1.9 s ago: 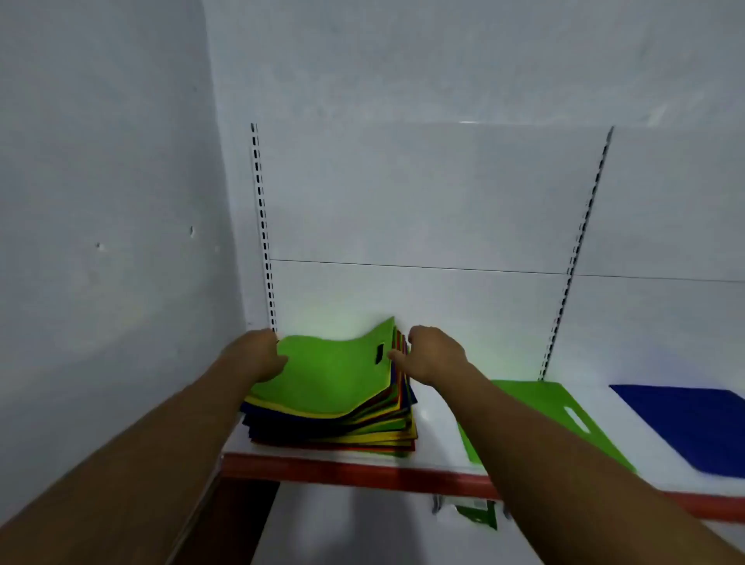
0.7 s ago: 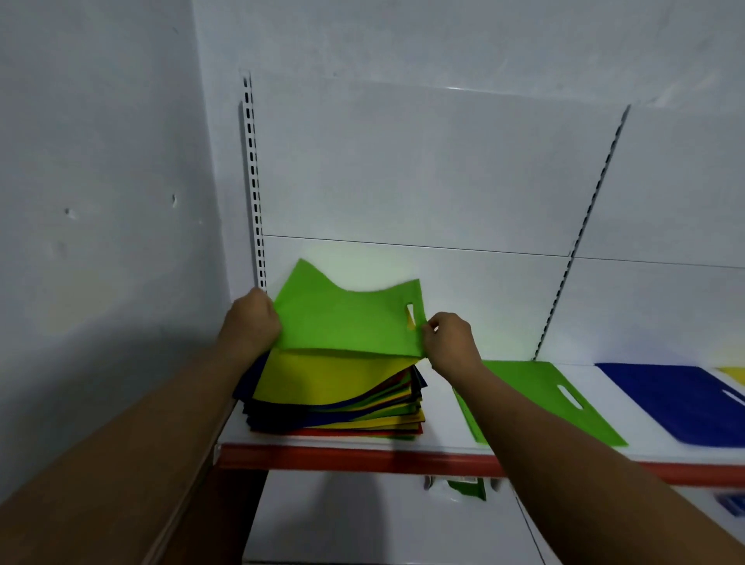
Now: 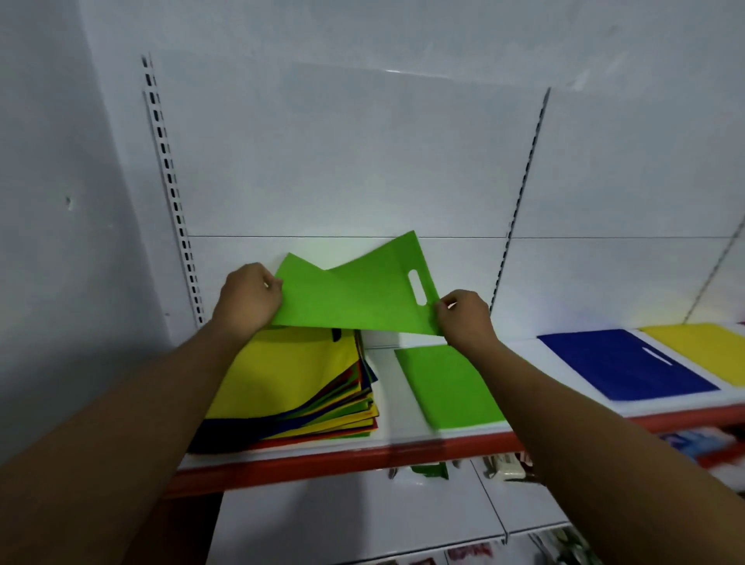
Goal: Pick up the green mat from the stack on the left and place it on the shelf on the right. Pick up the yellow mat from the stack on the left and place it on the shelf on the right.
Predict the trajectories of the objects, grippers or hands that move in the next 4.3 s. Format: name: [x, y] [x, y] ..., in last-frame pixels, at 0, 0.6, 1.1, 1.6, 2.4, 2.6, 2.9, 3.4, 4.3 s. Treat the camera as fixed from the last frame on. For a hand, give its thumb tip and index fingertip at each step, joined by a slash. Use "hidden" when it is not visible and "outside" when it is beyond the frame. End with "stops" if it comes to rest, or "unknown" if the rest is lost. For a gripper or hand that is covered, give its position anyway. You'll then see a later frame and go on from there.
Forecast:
green mat with handle slot: [353, 295] [473, 361] [462, 384] [466, 387] [487, 366] stops
yellow mat with handle slot: [283, 370] [283, 370] [283, 370] [283, 370] [275, 362] [276, 360] [281, 358] [294, 364] [289, 338]
left hand: [278, 280]/[273, 289] [432, 351]/[424, 359] [426, 384]/[419, 385] [440, 374]/[413, 369] [217, 380]/[184, 376] [219, 383]/[190, 380] [218, 383]/[190, 384] [248, 378]/[216, 368] [215, 335]/[207, 360]
right hand: [442, 303]/[438, 311] [558, 358]/[556, 363] [544, 383]/[543, 380] [542, 377]/[550, 377] [330, 347]/[358, 336] [343, 352]/[359, 347] [366, 337]/[364, 339] [380, 324]/[372, 326] [382, 317]/[379, 321]

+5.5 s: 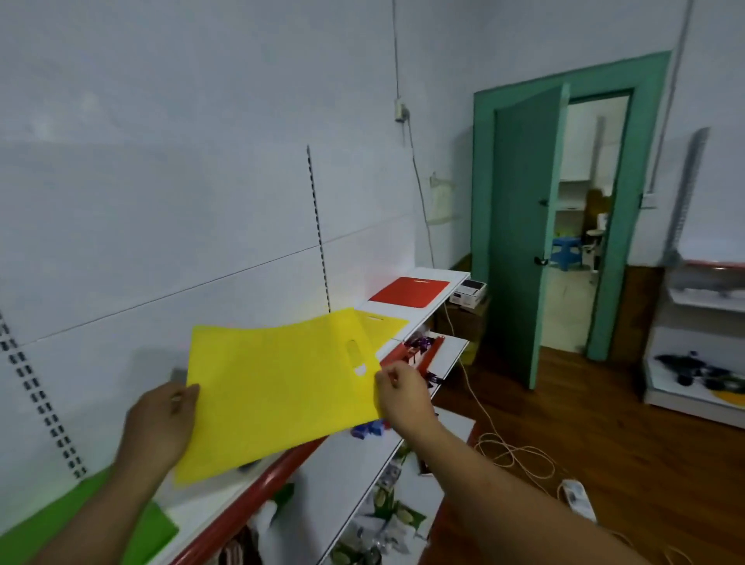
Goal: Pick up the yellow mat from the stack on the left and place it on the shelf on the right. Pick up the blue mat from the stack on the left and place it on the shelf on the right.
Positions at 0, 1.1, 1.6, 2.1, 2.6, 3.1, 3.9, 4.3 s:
yellow mat with handle slot: [279, 388] [414, 292] [358, 333] [359, 342] [358, 344] [355, 335] stops
left hand: [193, 393]/[193, 407] [373, 286]/[372, 294] [323, 336]/[327, 344] [333, 347]/[329, 353] [334, 344]/[308, 360] [325, 277]/[314, 283] unknown
right hand: [383, 371]/[379, 383] [471, 280]/[469, 284] [400, 309]/[406, 311] [396, 315]/[395, 317] [391, 315]/[393, 315] [358, 260]/[357, 263] outside unknown

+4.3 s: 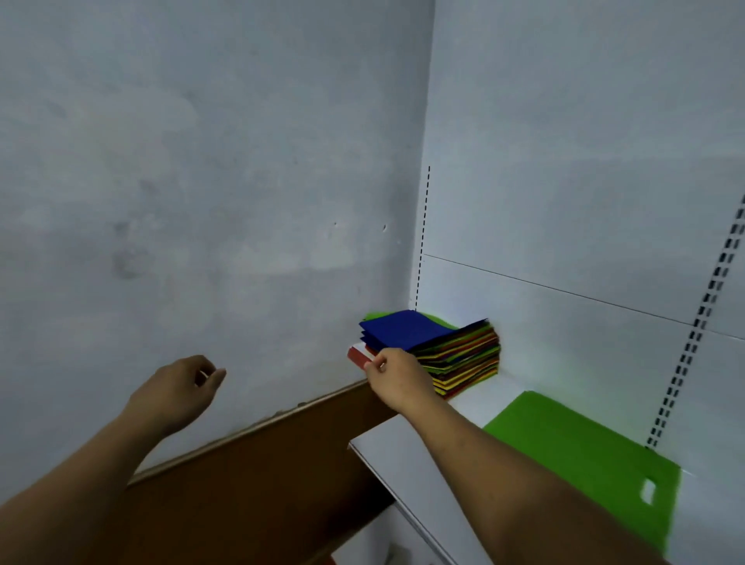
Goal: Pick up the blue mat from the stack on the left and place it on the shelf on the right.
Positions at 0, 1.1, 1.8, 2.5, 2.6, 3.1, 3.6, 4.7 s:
blue mats with handle slots: [405, 330] [409, 331] [419, 338] [426, 335] [430, 318] [465, 305] [702, 435] outside
left hand: [224, 370]/[215, 378] [373, 316]/[367, 316] [387, 319]/[379, 319] [390, 312]/[379, 313] [389, 298]/[381, 305] [415, 275]/[411, 285] [587, 350]/[575, 364] outside
right hand: [365, 364]/[370, 372] [437, 325]/[448, 326] [449, 335]/[446, 336] [456, 328]/[457, 333] [459, 318]/[461, 320] [495, 311]/[497, 318] outside unknown

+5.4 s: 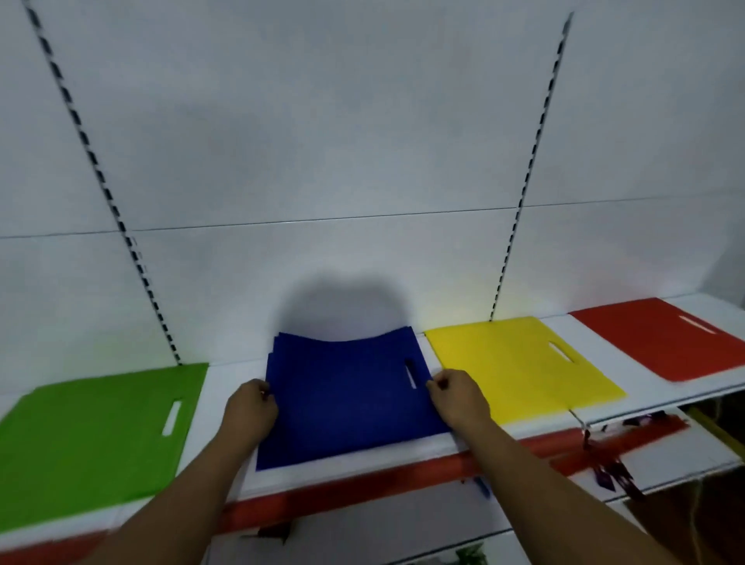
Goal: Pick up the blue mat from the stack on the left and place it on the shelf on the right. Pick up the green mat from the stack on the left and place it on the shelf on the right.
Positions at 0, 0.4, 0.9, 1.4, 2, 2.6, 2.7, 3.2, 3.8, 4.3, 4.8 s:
blue mats with handle slots: [346, 396] [344, 399] [353, 376] stops
left hand: [265, 401]/[267, 394] [266, 402]/[273, 397] [253, 345]/[252, 356] outside unknown
right hand: [431, 382]/[434, 398] [427, 386]/[426, 382] [402, 342]/[400, 345] outside unknown

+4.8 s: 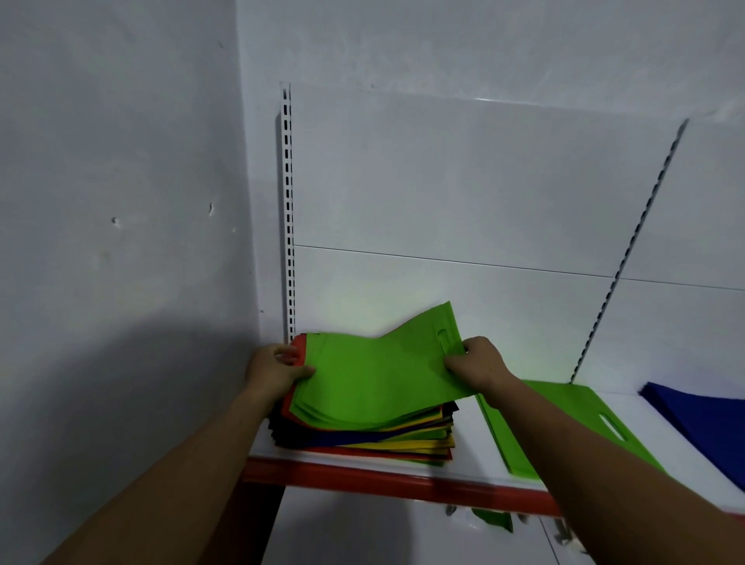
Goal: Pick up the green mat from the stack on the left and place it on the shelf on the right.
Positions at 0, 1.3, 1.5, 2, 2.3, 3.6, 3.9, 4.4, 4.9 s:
bunch of green mats: [372, 375] [377, 362] [377, 369] [376, 344] [375, 339] [569, 398] [567, 415] [554, 431] [559, 430]
left hand: [314, 376]/[298, 356] [310, 360]/[307, 375] [315, 364]/[313, 381] [308, 347]/[310, 339] [307, 345]/[310, 341] [492, 374]/[503, 371] [498, 400]/[507, 394] [484, 421]/[486, 408] [498, 418]/[480, 411]
right hand: [452, 363]/[457, 370] [452, 348]/[460, 359] [450, 348]/[467, 362] [449, 325]/[463, 344] [449, 324]/[467, 336] [674, 416]/[673, 425] [652, 429]/[650, 432] [634, 442]/[635, 435] [640, 435]/[649, 435]

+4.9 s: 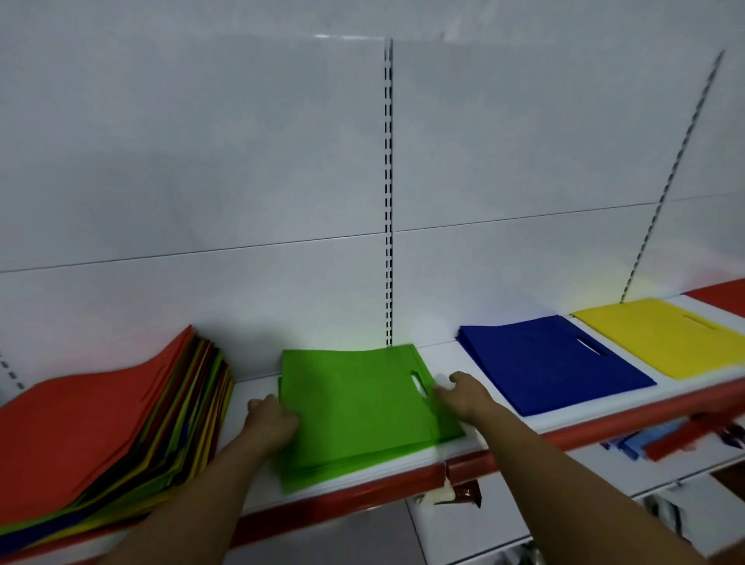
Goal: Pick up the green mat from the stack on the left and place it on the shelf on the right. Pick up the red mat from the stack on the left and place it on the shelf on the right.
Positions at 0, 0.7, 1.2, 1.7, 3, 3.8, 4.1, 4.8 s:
bunch of green mats: [359, 405] [311, 413] stops
red mats with handle slots: [82, 433] [82, 433] [83, 428] [109, 421] [116, 413] [96, 372] [127, 340] [586, 361]
left hand: [294, 413]/[280, 410] [64, 292]/[65, 303] outside outside outside outside outside/[20, 351] [481, 321]/[483, 329]
right hand: [434, 386]/[451, 380] [217, 284]/[239, 290] [120, 384]/[156, 369] [148, 386]/[189, 358] [162, 378]/[172, 378] [161, 331]/[182, 362] [225, 309]/[218, 332] outside

